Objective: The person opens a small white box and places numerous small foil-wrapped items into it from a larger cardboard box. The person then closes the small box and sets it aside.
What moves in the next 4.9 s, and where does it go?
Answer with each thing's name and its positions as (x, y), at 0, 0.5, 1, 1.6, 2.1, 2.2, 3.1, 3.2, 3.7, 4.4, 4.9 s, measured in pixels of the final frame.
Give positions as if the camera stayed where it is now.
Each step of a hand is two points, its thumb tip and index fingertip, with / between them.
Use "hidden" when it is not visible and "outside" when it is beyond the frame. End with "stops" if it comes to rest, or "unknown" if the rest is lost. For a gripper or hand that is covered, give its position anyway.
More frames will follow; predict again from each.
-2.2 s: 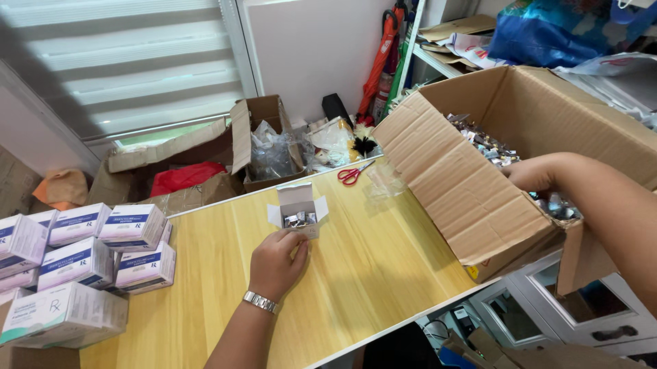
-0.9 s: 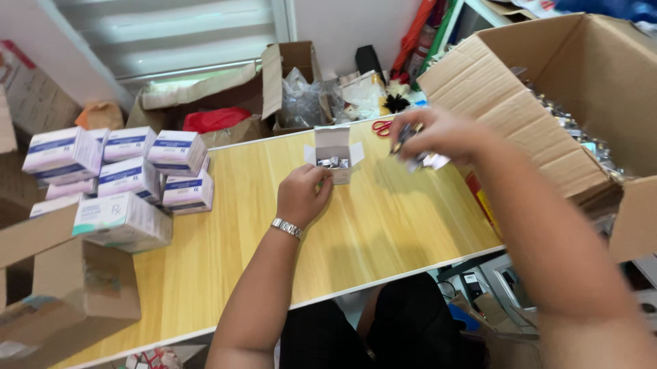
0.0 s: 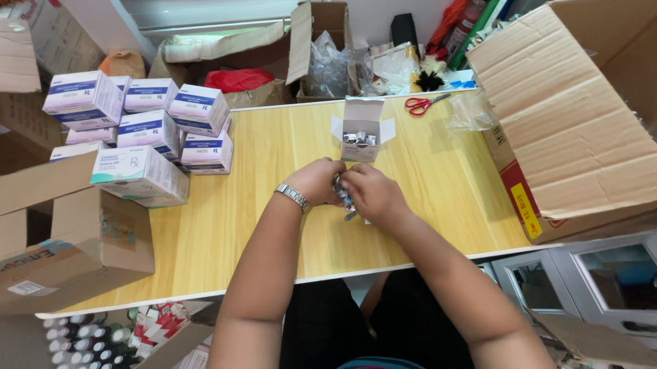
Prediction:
handful of foil-wrapped capsules: (348, 199) (364, 204) stops
left hand: (341, 206)/(341, 179) (332, 187)/(340, 182) (336, 186)/(340, 179) (349, 138)/(348, 121) (355, 145)/(358, 119) (356, 144)/(360, 121) (364, 160)/(346, 114) (363, 163)/(355, 126) (340, 206)/(341, 177) (341, 182)/(342, 177) (364, 144)/(362, 139)
right hand: (345, 185)/(342, 178) (361, 181)/(352, 174) (362, 128)/(353, 119) (386, 126)/(381, 121) (359, 147)/(362, 127) (364, 137)/(362, 128) (353, 154)/(360, 150) (363, 138)/(370, 135) (357, 191)/(347, 175) (366, 161)/(363, 159) (378, 132)/(378, 123)

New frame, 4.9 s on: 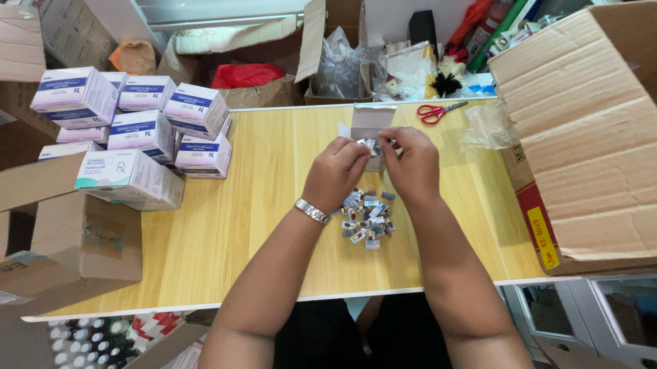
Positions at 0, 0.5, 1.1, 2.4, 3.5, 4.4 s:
left hand: (366, 156)/(364, 151) (371, 166)/(369, 162) (356, 191)/(355, 184) (357, 186)/(350, 166) (372, 176)/(375, 169) (361, 162)/(370, 142)
right hand: (382, 142)/(383, 133) (386, 194)/(385, 175) (376, 194)/(372, 186) (373, 197)/(374, 186) (370, 184)/(375, 165) (386, 145)/(383, 118)

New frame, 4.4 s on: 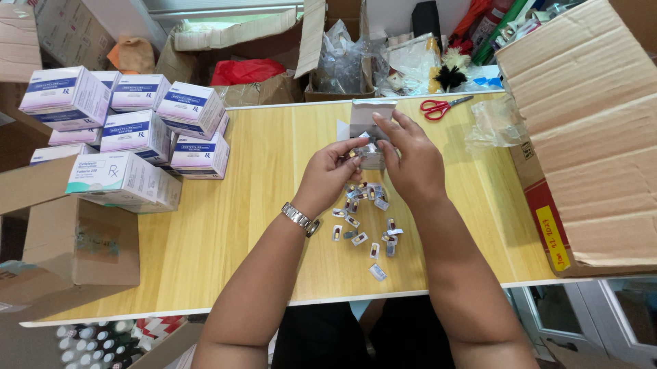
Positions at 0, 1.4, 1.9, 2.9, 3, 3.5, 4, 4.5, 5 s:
handful of foil-wrapped capsules: (366, 217) (366, 217) (366, 217) (366, 217) (366, 217) (366, 217) (366, 217) (366, 217) (375, 230)
left hand: (360, 161)/(368, 140) (364, 159)/(361, 150) (355, 158)/(370, 146) (351, 192)/(353, 192) (352, 194)/(356, 192) (355, 190)/(362, 180) (362, 151)/(362, 141) (366, 143)/(365, 139) (383, 291)/(378, 208)
right hand: (384, 143)/(381, 116) (374, 140)/(378, 127) (375, 184)/(374, 179) (374, 185)/(373, 174) (375, 170)/(379, 159) (389, 134)/(391, 130) (381, 197)/(371, 181) (381, 191)/(380, 185) (379, 142)/(378, 129)

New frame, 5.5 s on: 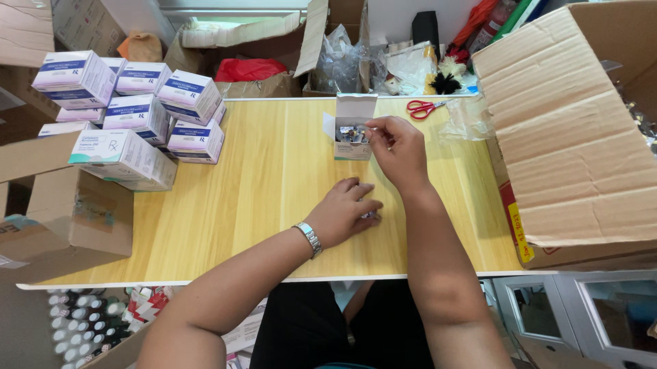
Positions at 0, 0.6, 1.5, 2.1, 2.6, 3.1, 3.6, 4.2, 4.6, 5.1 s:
handful of foil-wrapped capsules: (366, 212) (333, 193) (338, 188) stops
left hand: (375, 222)/(380, 203) (336, 216)/(337, 174) (345, 175)/(346, 166) (368, 133)/(373, 131) (345, 215)/(344, 167) (346, 190)/(343, 184) (345, 161)/(341, 156) (321, 202)/(314, 186) (335, 183)/(327, 180) (340, 163)/(333, 160)
right hand: (370, 133)/(369, 126) (380, 215)/(381, 200) (371, 135)/(379, 136) (383, 130)/(391, 133) (367, 179)/(361, 169) (366, 145)/(374, 129) (346, 163)/(342, 158) (365, 170)/(369, 165) (360, 185)/(369, 181) (357, 139)/(370, 115)

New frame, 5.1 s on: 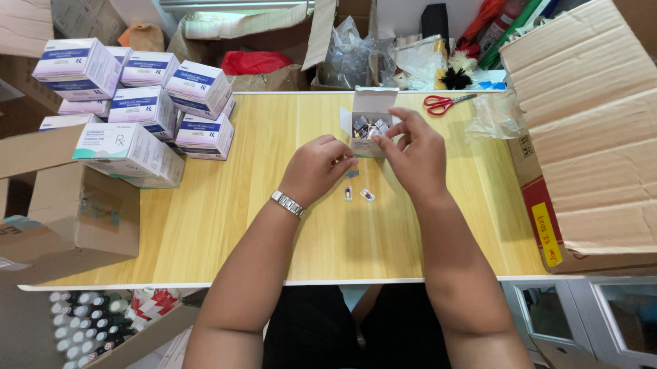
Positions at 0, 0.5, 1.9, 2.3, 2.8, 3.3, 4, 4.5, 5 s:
handful of foil-wrapped capsules: hidden hidden hidden hidden hidden hidden hidden outside (384, 171)
left hand: (355, 161)/(348, 157) (357, 134)/(363, 119) (367, 137)/(369, 132) (353, 148)/(354, 144) (355, 157)/(353, 156) (361, 169)/(359, 168) (367, 176)/(366, 174) (361, 168)/(360, 168) (353, 182)/(359, 181)
right hand: (375, 136)/(389, 111) (356, 181)/(355, 170) (359, 196)/(373, 192) (374, 144)/(383, 144) (386, 163)/(396, 164) outside (598, 163)/(590, 156) outside (365, 174)/(372, 176)

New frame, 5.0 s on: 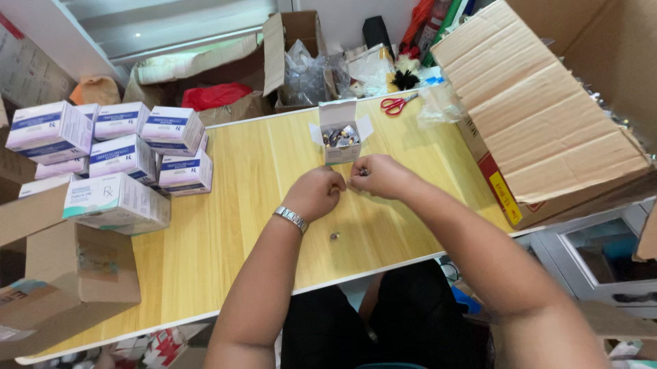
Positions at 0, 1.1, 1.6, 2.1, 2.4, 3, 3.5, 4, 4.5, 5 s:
handful of foil-wrapped capsules: (362, 172) (359, 204) (359, 204) (359, 204) (359, 204) (359, 204) (359, 200) (356, 199) stops
left hand: (337, 186)/(341, 185) (339, 195)/(350, 177) (346, 199)/(349, 194) (344, 196)/(347, 195) (343, 180)/(347, 178) (350, 137)/(354, 135) (342, 223)/(322, 187) (342, 195)/(340, 187) (342, 191)/(337, 185) (345, 136)/(343, 124)
right hand: (346, 178)/(352, 179) (335, 282)/(329, 276) (355, 191)/(352, 190) (356, 147)/(356, 142) (366, 145)/(366, 141) (367, 142)/(368, 139) (373, 216)/(354, 176) (356, 188)/(350, 181) (351, 148)/(352, 127) (353, 204)/(347, 181)

